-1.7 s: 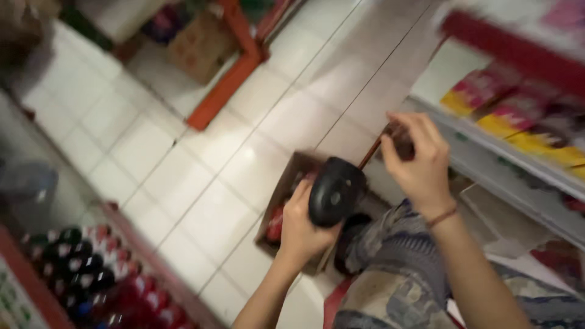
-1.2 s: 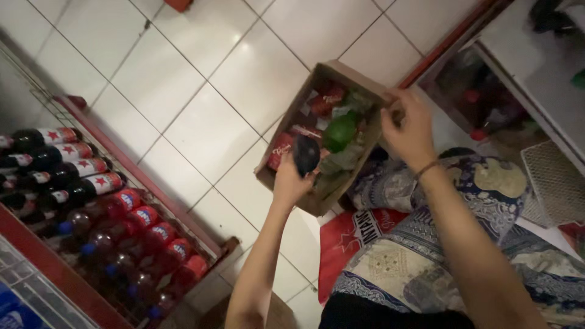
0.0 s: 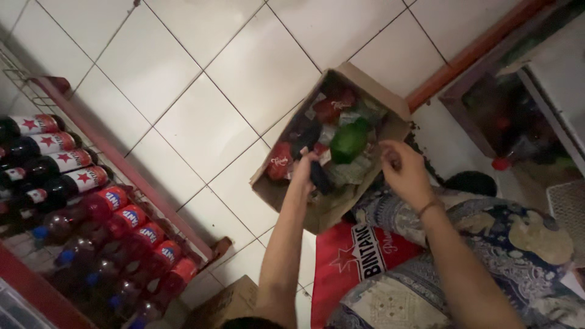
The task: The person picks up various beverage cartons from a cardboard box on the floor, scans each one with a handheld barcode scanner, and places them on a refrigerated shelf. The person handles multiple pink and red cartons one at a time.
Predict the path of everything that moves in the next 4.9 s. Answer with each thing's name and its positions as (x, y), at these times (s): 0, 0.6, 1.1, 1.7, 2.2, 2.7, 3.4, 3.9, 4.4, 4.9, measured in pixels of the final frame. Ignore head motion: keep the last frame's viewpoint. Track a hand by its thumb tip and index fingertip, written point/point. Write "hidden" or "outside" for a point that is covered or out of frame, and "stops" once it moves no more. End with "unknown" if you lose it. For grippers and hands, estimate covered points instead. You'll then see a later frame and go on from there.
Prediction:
black handheld barcode scanner: (308, 146) (401, 234) (450, 302) outside outside outside hidden hidden hidden hidden
red Tehbotol tea carton: (319, 152) (387, 177) (542, 252) outside outside outside hidden hidden hidden hidden
left hand: (316, 156)/(315, 152) (385, 262)/(396, 218) outside/(459, 295) outside outside outside unknown
right hand: (383, 158)/(382, 143) (405, 170)/(390, 154) (560, 267)/(539, 231) outside outside outside unknown

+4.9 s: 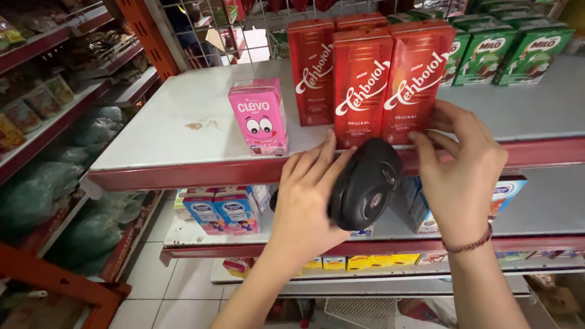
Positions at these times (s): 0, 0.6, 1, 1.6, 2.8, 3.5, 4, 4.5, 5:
black handheld barcode scanner: (365, 185) (359, 192) (282, 254) outside outside outside outside outside outside
left hand: (359, 219)/(350, 148) (354, 230)/(340, 157) (288, 285)/(255, 231) outside outside outside outside outside outside
right hand: (419, 132)/(434, 102) (413, 142)/(435, 104) (331, 219)/(321, 192) outside outside outside outside outside outside

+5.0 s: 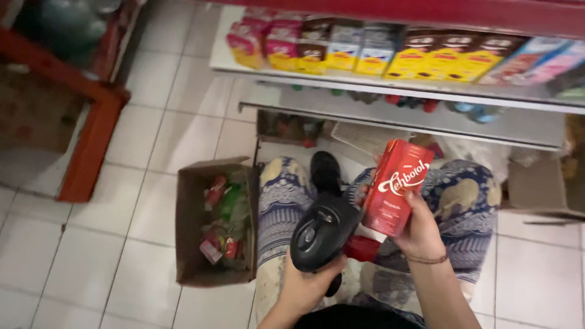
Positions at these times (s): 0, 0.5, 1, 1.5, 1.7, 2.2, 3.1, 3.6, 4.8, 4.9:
black handheld barcode scanner: (324, 233) (422, 261) (416, 254) (439, 254) (445, 259) (447, 260) (444, 197) (566, 46) outside outside
red Tehbotol tea carton: (397, 187) (474, 197) (476, 189) (460, 190) (454, 190) (448, 202) (451, 133) outside outside outside
left hand: (343, 262)/(336, 240) (428, 293)/(425, 245) (430, 287)/(424, 243) (438, 283)/(444, 252) (429, 280)/(431, 238) (437, 283)/(432, 237) (447, 238)/(444, 145) (523, 110)/outside outside outside
right hand: (410, 190)/(382, 164) (516, 194)/(479, 164) (523, 199)/(470, 171) (437, 202)/(462, 185) (438, 210)/(462, 183) (452, 224)/(454, 189) (462, 191)/(480, 139) outside unknown

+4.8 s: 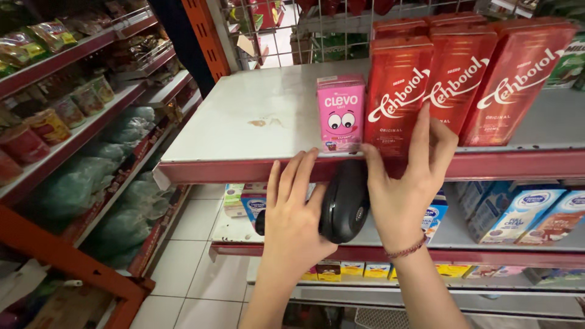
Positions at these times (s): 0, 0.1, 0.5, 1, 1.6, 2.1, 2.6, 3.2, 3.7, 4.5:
black handheld barcode scanner: (345, 201) (344, 200) (345, 200) (344, 199) (342, 197) (314, 264) outside outside outside outside
left hand: (338, 226)/(328, 185) (338, 222)/(326, 185) (340, 221)/(326, 185) (336, 224)/(326, 186) (331, 224)/(326, 185) (313, 300)/(300, 240) outside outside outside outside
right hand: (368, 148)/(423, 106) (378, 151)/(419, 112) (399, 144)/(420, 114) (404, 138)/(447, 116) (397, 150)/(425, 133) (366, 178)/(388, 177) outside/(266, 318) outside outside outside

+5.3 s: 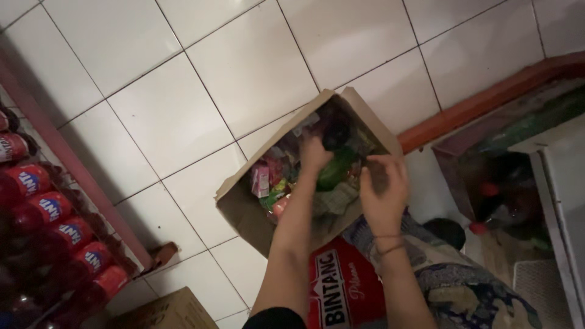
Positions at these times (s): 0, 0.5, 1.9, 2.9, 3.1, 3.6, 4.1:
black handheld barcode scanner: (335, 133) (333, 199) outside outside outside hidden hidden
red Tehbotol tea carton: (325, 144) (321, 161) outside outside outside hidden hidden
left hand: (330, 152)/(324, 124) (327, 215)/(316, 183) outside outside outside unknown
right hand: (366, 168)/(369, 159) (364, 182)/(366, 176) outside outside outside unknown

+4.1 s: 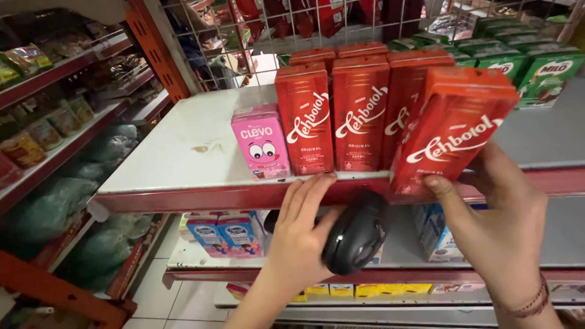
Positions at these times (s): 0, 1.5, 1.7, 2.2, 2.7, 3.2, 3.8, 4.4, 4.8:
black handheld barcode scanner: (355, 233) (363, 218) (365, 217) (364, 234) outside outside outside outside outside
red Tehbotol tea carton: (452, 133) (416, 107) (413, 105) (400, 105) (400, 105) hidden hidden hidden hidden
left hand: (352, 244)/(341, 209) (362, 231)/(340, 198) (363, 231)/(341, 198) (356, 249)/(349, 209) outside outside outside outside outside
right hand: (431, 176)/(456, 132) (426, 145)/(435, 117) (424, 144)/(433, 118) (413, 147)/(435, 119) (316, 274)/(314, 260) outside outside outside outside

